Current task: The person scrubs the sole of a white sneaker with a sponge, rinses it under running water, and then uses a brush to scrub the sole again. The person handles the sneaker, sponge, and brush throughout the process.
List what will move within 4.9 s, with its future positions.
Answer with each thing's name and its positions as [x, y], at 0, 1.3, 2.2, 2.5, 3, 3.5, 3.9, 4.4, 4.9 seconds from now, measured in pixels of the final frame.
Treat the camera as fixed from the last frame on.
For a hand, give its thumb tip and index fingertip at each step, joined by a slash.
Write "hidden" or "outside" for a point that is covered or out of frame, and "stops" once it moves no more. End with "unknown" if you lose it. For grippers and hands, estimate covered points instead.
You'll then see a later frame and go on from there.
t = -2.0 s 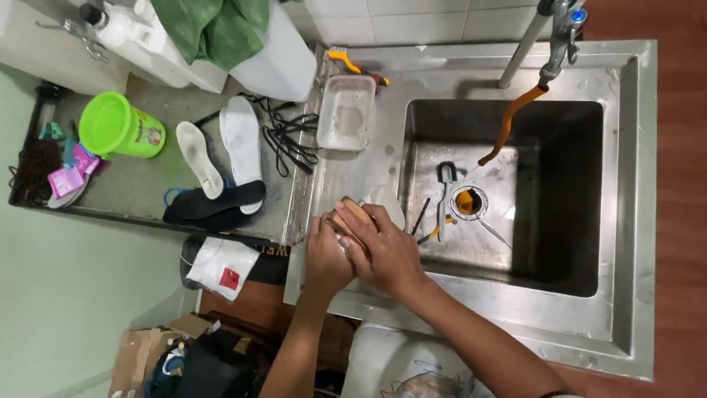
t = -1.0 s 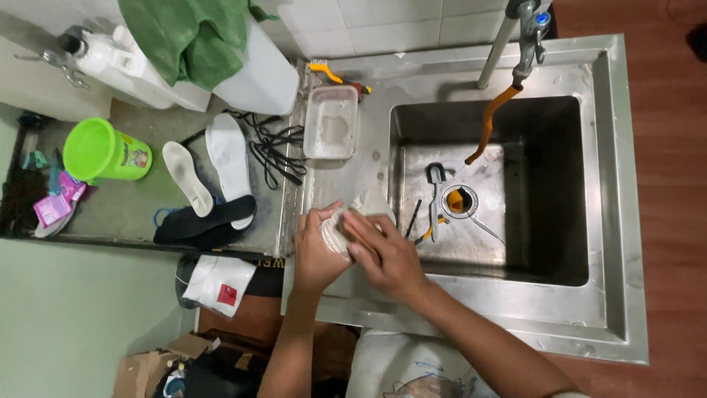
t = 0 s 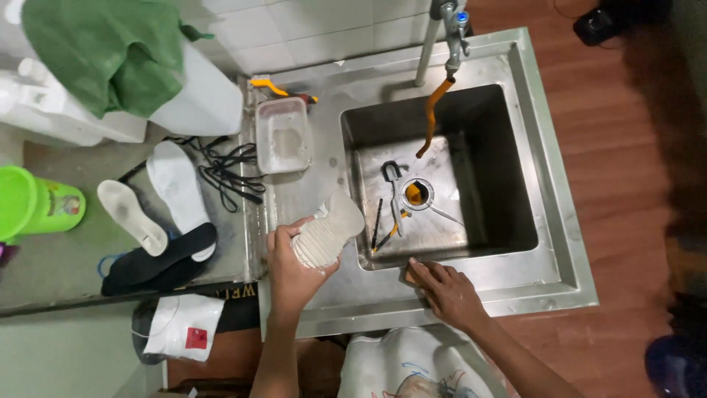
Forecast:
white sneaker: [328, 232] [393, 220] stops
wooden block scrubber: [418, 275] [427, 287] stops
orange faucet hose: [431, 113] [441, 129] [448, 131] [449, 131] [457, 127] [464, 127] [470, 127] [473, 127] [479, 125]
left hand: [336, 259]/[303, 236] [394, 243]/[376, 219] [398, 244]/[376, 223] [400, 244]/[377, 223] [401, 242]/[378, 222] [400, 240]/[382, 222] [399, 242]/[381, 224] [397, 241]/[382, 224] [406, 236]/[381, 219]
right hand: [425, 292]/[413, 261] [436, 190]/[435, 188] [424, 199]/[424, 202] [422, 204]/[421, 203] [421, 207]/[419, 205] [418, 210]/[417, 208] [413, 209]/[411, 204] [413, 208]/[409, 204] [415, 203]/[413, 200]

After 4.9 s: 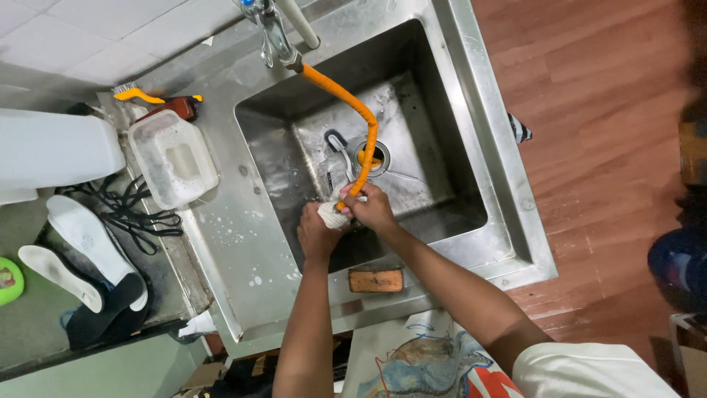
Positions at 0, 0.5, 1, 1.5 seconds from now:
white sneaker: [334, 211] [333, 213] [327, 214] [255, 275]
orange faucet hose: [366, 114] [360, 116] [348, 122] [366, 121]
left hand: [351, 224]/[321, 210] [350, 225]/[322, 209] [336, 242]/[303, 223] [274, 333]/[217, 324]
right hand: [343, 196]/[343, 190] [345, 198]/[344, 192] [372, 171]/[375, 170] [414, 155]/[413, 157]

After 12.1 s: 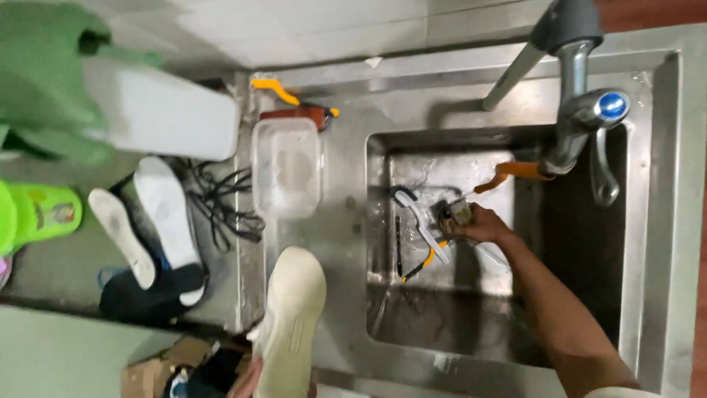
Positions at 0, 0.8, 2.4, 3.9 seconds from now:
white sneaker: [289, 323] [254, 341] [274, 337] [248, 356]
small dark rectangular block: [460, 212] [493, 288] [479, 276] [479, 276]
thin metal pick: [493, 255] [493, 255] [488, 238] [290, 336]
left hand: [312, 373]/[260, 351] [264, 392]/[219, 365] [292, 388]/[238, 357] outside/[211, 376]
right hand: [450, 232]/[460, 215] [489, 308]/[502, 278] [495, 246]/[501, 235] [316, 352]/[299, 337]

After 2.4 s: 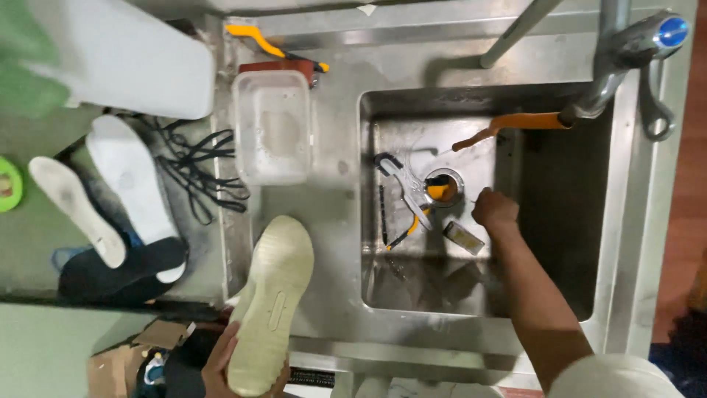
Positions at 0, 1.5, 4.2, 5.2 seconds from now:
white sneaker: [271, 306] [243, 327] [259, 324] [239, 341]
yellow-handled wire brush: [409, 230] [409, 230] [426, 223] [294, 291]
thin metal pick: [475, 202] [286, 305] hidden hidden
left hand: [293, 356]/[234, 329] [245, 382]/[204, 350] [244, 378]/[215, 352] [246, 384]/[206, 354]
right hand: [482, 210]/[487, 200] [313, 319]/[295, 305] [442, 231]/[443, 225] [308, 311]/[309, 289]

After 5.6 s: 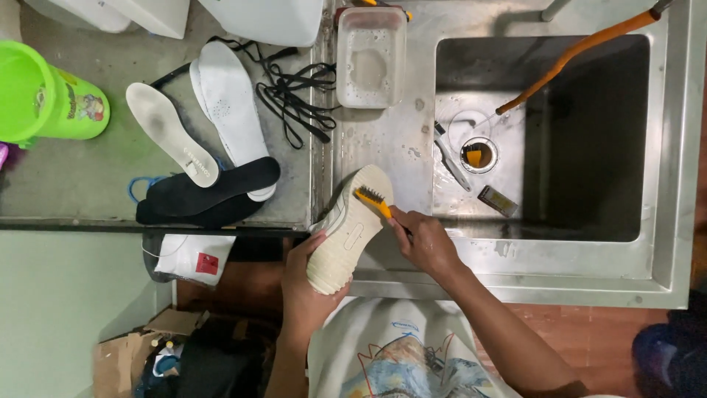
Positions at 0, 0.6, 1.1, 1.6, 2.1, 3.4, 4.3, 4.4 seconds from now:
yellow-handled wire brush: [381, 207] [380, 207] [374, 206] [387, 222] [398, 222] [386, 187] [394, 226] [385, 219]
left hand: [347, 277]/[322, 239] [345, 276]/[319, 234] [342, 274]/[315, 232] [339, 274]/[312, 232] [341, 272]/[312, 228] [339, 271]/[314, 223] [361, 274]/[329, 235] [363, 275]/[332, 235]
right hand: [395, 224]/[390, 209] [393, 224]/[387, 209] [385, 223]/[383, 205] [400, 241]/[395, 223] [409, 242]/[404, 224] [396, 205]/[393, 192] [423, 245]/[405, 227] [412, 239]/[394, 222]

